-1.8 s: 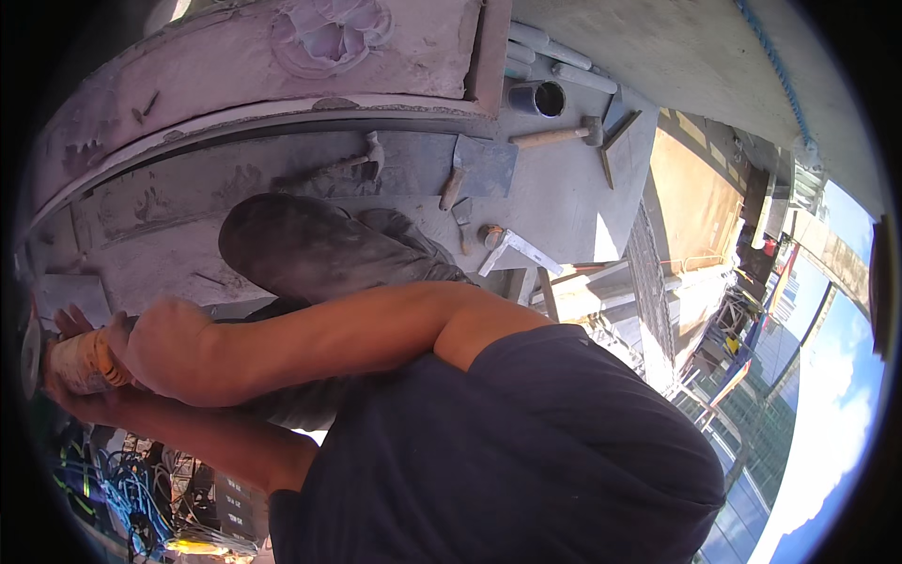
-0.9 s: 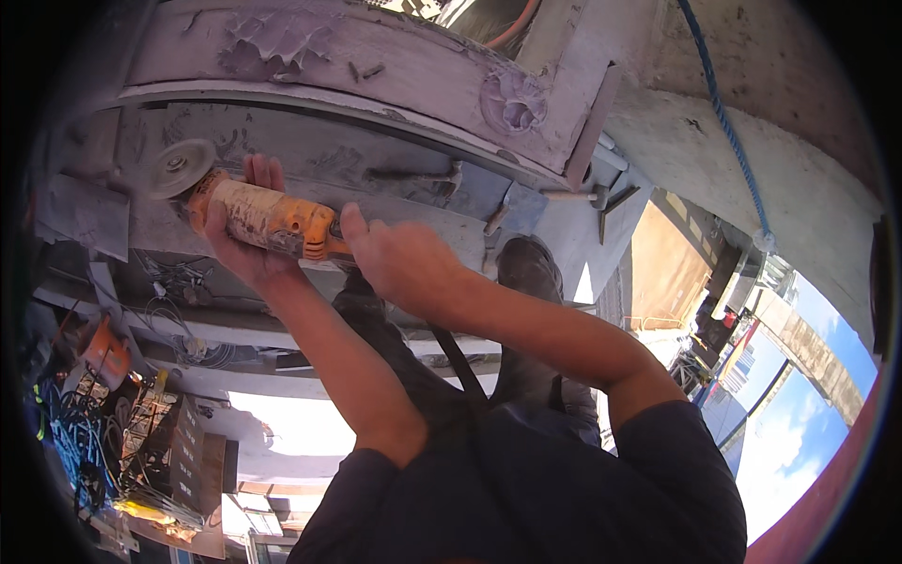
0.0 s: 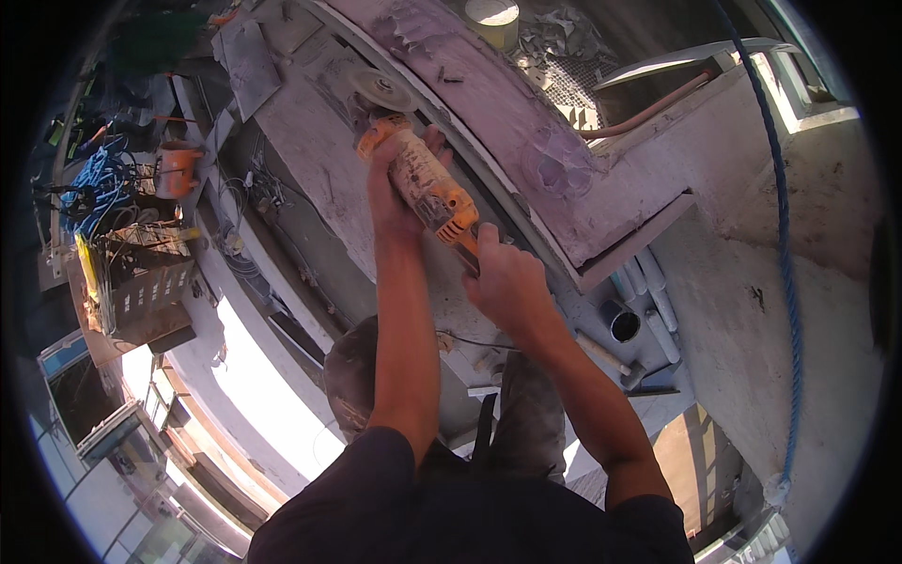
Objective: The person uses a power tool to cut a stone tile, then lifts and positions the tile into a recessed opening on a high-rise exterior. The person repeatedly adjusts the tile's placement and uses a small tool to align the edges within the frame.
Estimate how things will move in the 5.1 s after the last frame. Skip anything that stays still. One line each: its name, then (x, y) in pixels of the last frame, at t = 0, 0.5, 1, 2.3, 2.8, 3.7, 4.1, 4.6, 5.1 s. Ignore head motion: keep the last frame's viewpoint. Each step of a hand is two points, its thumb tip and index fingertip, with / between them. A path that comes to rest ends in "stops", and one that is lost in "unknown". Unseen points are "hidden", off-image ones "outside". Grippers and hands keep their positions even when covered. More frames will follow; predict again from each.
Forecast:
orange angle grinder: (419, 175) (423, 161) (434, 169) (446, 178) (435, 166) (450, 185) (453, 187) (457, 194) (460, 193)
left hand: (387, 140)/(412, 132) (396, 118)/(417, 107) (411, 126)/(426, 120) (421, 139)/(436, 129) (409, 127)/(426, 120) (425, 149)/(440, 137) (429, 150)/(442, 138) (431, 155)/(443, 145) (436, 157)/(449, 147)
right hand: (470, 274)/(488, 242) (464, 253)/(480, 222) (473, 257)/(490, 224) (488, 266)/(503, 233) (479, 250)/(490, 218) (491, 275)/(508, 239) (494, 275)/(510, 241) (499, 281)/(513, 248) (502, 280)/(515, 247)

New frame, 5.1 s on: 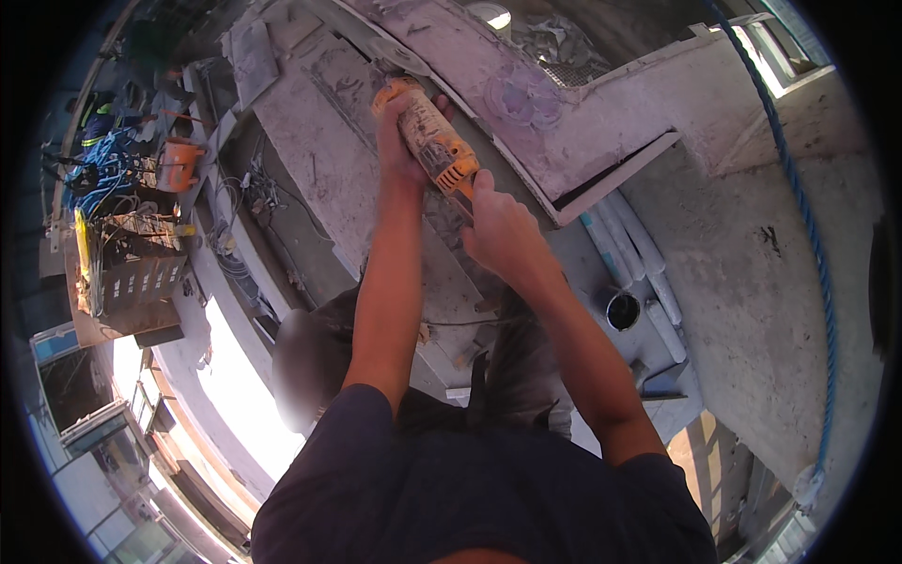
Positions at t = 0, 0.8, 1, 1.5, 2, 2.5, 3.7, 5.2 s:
orange angle grinder: (426, 131) (438, 149) (422, 132) (439, 149) (446, 155) (450, 161) (457, 172) (474, 191)
left hand: (402, 97)/(417, 92) (412, 113)/(429, 108) (399, 95)/(416, 91) (415, 113)/(429, 107) (418, 119)/(434, 112) (424, 124)/(439, 116) (432, 133)/(444, 123) (448, 151)/(463, 141)
right hand: (472, 228)/(486, 191) (482, 249)/(499, 212) (468, 224)/(483, 189) (484, 251)/(500, 213) (491, 255)/(507, 219) (498, 259)/(514, 227) (501, 273)/(519, 237) (515, 294)/(533, 261)

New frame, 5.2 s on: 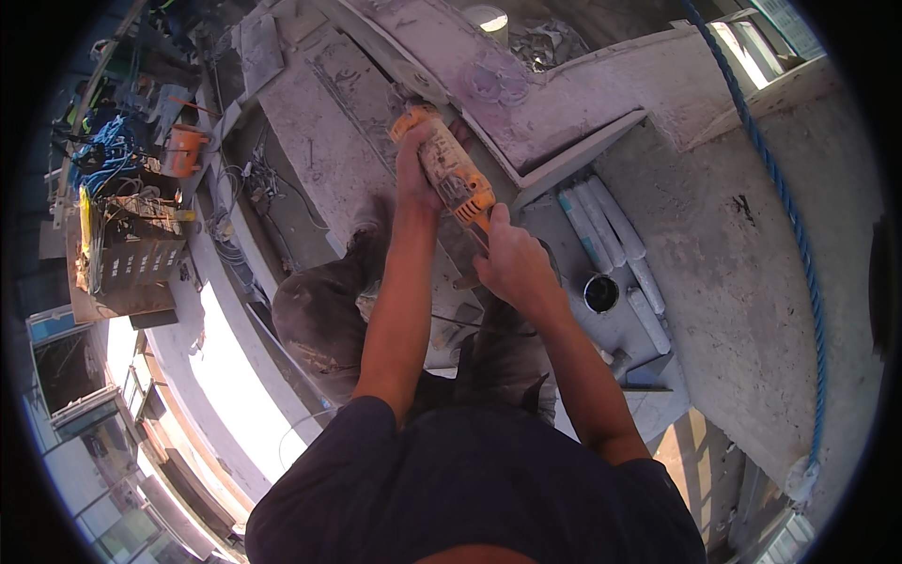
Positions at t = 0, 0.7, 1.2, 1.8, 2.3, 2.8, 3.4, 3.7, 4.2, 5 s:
orange angle grinder: (445, 161) (448, 164) (450, 165) (454, 175) (453, 168) (459, 178) (455, 178) (469, 193) (468, 195) (476, 201)
left hand: (424, 126)/(440, 118) (426, 126)/(441, 120) (427, 128)/(446, 122) (429, 137)/(445, 128) (431, 132)/(447, 126) (437, 139)/(451, 131) (432, 138)/(449, 131) (449, 152)/(462, 145) (449, 153)/(463, 146) (458, 163)/(470, 155)
right hand: (483, 257)/(500, 227) (486, 259)/(503, 226) (488, 260)/(505, 228) (492, 269)/(508, 240) (491, 263)/(507, 233) (496, 272)/(513, 243) (489, 274)/(508, 242) (500, 288)/(519, 257) (498, 290)/(517, 257) (508, 297)/(526, 266)

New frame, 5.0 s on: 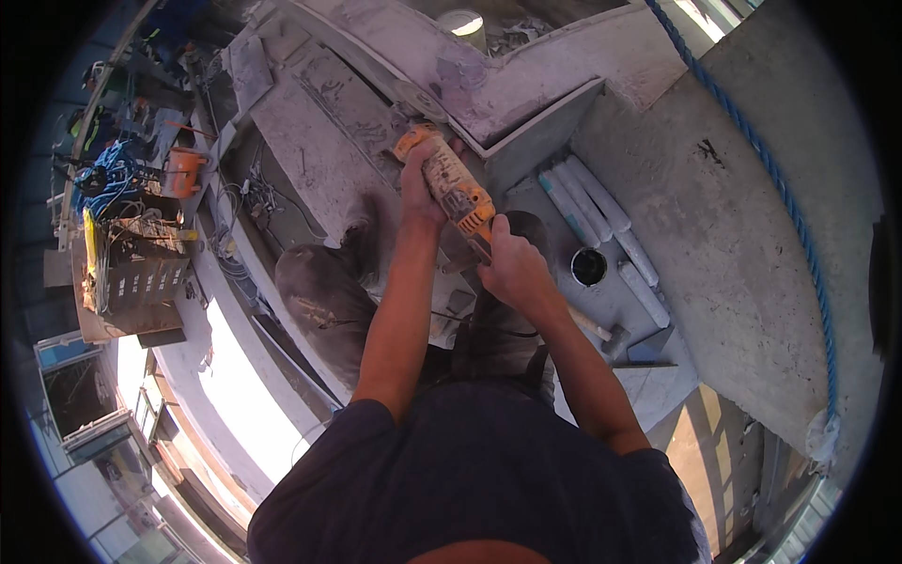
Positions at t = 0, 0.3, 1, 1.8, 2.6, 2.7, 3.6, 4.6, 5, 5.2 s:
orange angle grinder: (448, 178) (456, 191) (467, 203) (475, 213) (269, 153) (267, 135) (351, 164) (337, 177) (323, 160) (323, 160)
left hand: (428, 144)/(441, 138) (437, 155)/(447, 146) (451, 167)/(460, 159) (455, 182)/(469, 170) (265, 141)/(288, 133) (262, 128)/(285, 122) (346, 157)/(343, 169) (354, 165)/(336, 184) (310, 157)/(301, 165) (280, 98)/(276, 93)
right hand: (487, 266)/(501, 234) (492, 279)/(508, 248) (502, 293)/(520, 261) (510, 304)/(526, 268) (340, 236)/(344, 200) (335, 225)/(341, 197) (431, 249)/(436, 236) (388, 225)/(391, 218) (481, 93)/(480, 90) (565, 49)/(571, 47)

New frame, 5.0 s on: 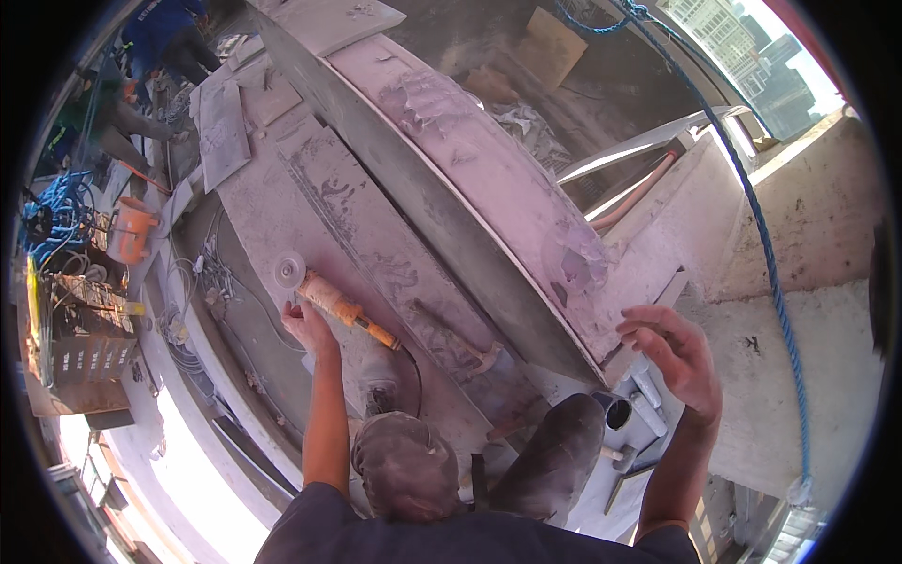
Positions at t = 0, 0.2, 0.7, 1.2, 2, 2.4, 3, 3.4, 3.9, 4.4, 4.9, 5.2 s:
left hand: (302, 296)/(287, 301) (267, 216)/(258, 204) (322, 78)/(305, 81) (346, 78)/(338, 86) (354, 85)/(352, 92) (339, 77)/(319, 95) (365, 71)/(351, 85) (364, 83)/(359, 90) (375, 70)/(370, 77) stops
right hand: (636, 338)/(624, 321) (668, 238)/(664, 228) (646, 219)/(660, 222) (647, 229)/(663, 239) (621, 131)/(618, 142) (641, 87)/(633, 89) (375, 21)/(355, 15) (370, 31)/(351, 26) (364, 27)/(351, 31) (359, 32)/(356, 35) stops

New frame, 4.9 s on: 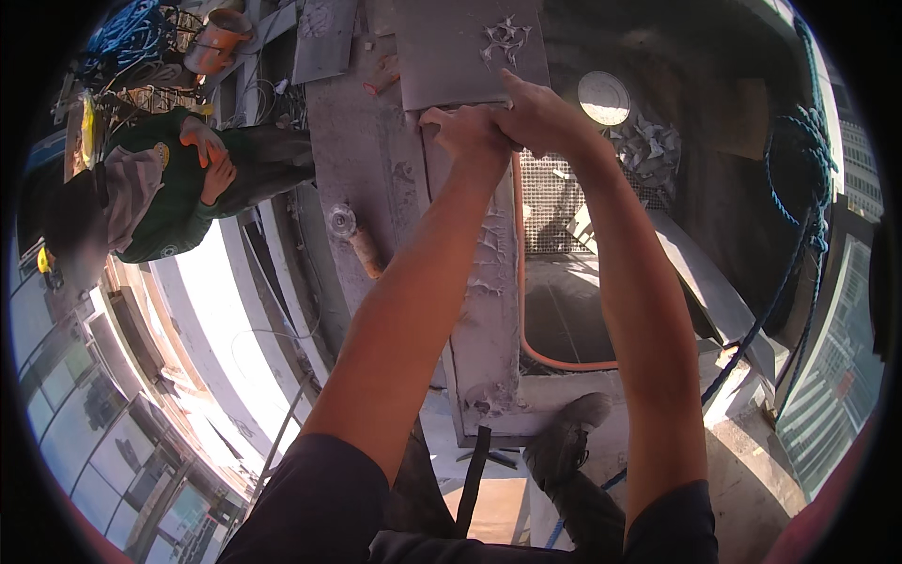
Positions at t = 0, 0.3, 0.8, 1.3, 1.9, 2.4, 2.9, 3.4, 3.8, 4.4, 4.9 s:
left hand: (504, 137)/(493, 133) (500, 135)/(485, 132) (491, 124)/(496, 129) (477, 120)/(425, 99) (420, 131)/(376, 141) (419, 135)/(384, 142) (420, 137)/(381, 146) (600, 113)/(585, 95) (677, 128)/(673, 124) (730, 336)/(732, 352) (743, 325)/(744, 329)
right hand: (496, 115)/(507, 75) (499, 112)/(504, 88) (493, 112)/(503, 108) (771, 341)/(778, 334) (690, 373)/(688, 398) (692, 369)/(704, 397) (691, 366)/(704, 390) (689, 377)/(704, 399) (719, 379)/(706, 390) (677, 348)/(667, 335) (591, 321)/(552, 348)

